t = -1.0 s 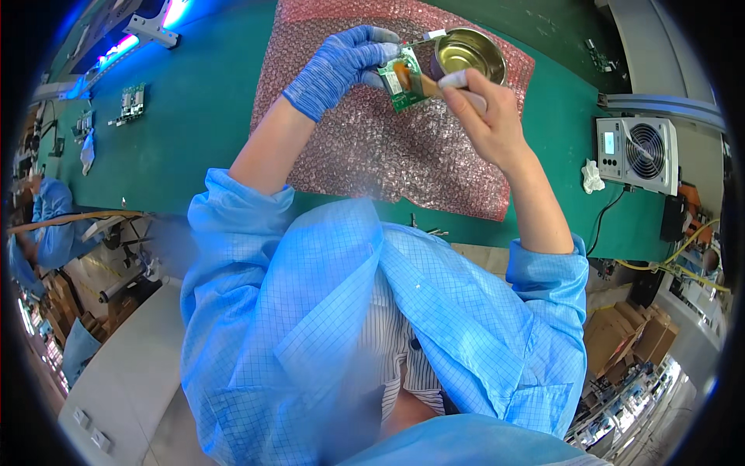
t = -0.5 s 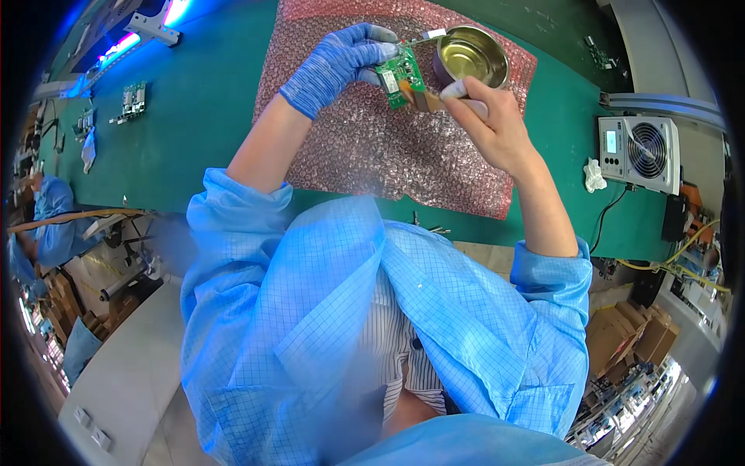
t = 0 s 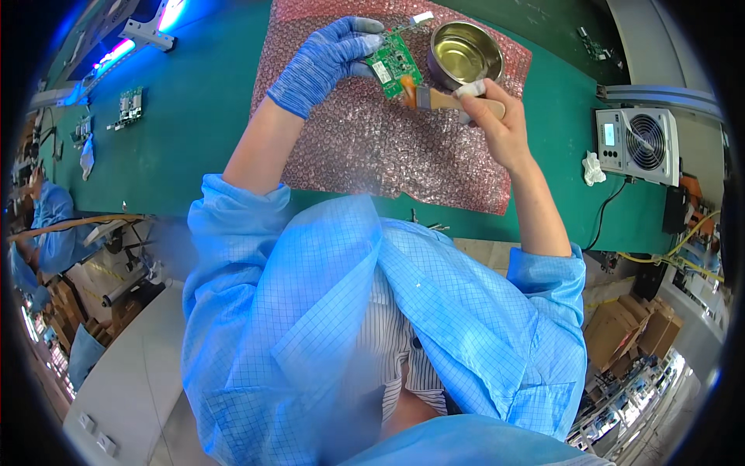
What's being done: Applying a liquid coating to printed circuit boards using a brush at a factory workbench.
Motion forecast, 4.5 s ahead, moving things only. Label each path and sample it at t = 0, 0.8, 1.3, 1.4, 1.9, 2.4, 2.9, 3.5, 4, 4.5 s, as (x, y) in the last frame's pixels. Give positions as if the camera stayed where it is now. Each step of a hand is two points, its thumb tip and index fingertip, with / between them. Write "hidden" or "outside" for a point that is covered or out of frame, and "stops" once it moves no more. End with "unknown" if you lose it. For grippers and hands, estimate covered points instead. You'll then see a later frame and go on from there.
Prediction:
wooden-handled brush with orange bristles: (447, 101) (442, 83) (525, 30) (542, 37) (596, 46) (554, 3) outside (504, 67) (498, 74) (508, 75)
green circuit board with metal bracket: (393, 65) (389, 38) outside outside outside outside outside hidden hidden hidden
green circuit board with metal bracket: (592, 47) (592, 47) (592, 47) (592, 47) (584, 38) outside (362, 16) (320, 78) (346, 67) (367, 51)
left hand: (375, 41)/(380, 30) (355, 29)/(356, 18) outside outside outside outside (367, 11)/(364, 8) (305, 60)/(307, 60) (318, 58)/(320, 53) (333, 44)/(336, 34)
right hand: (468, 94)/(462, 94) (454, 83)/(450, 85) (531, 42)/(528, 39) (541, 41)/(540, 42) (585, 51)/(591, 45) (544, 10)/(552, 4) (398, 30)/(398, 10) (526, 73)/(522, 69) (514, 71)/(510, 73) (530, 72)/(524, 76)

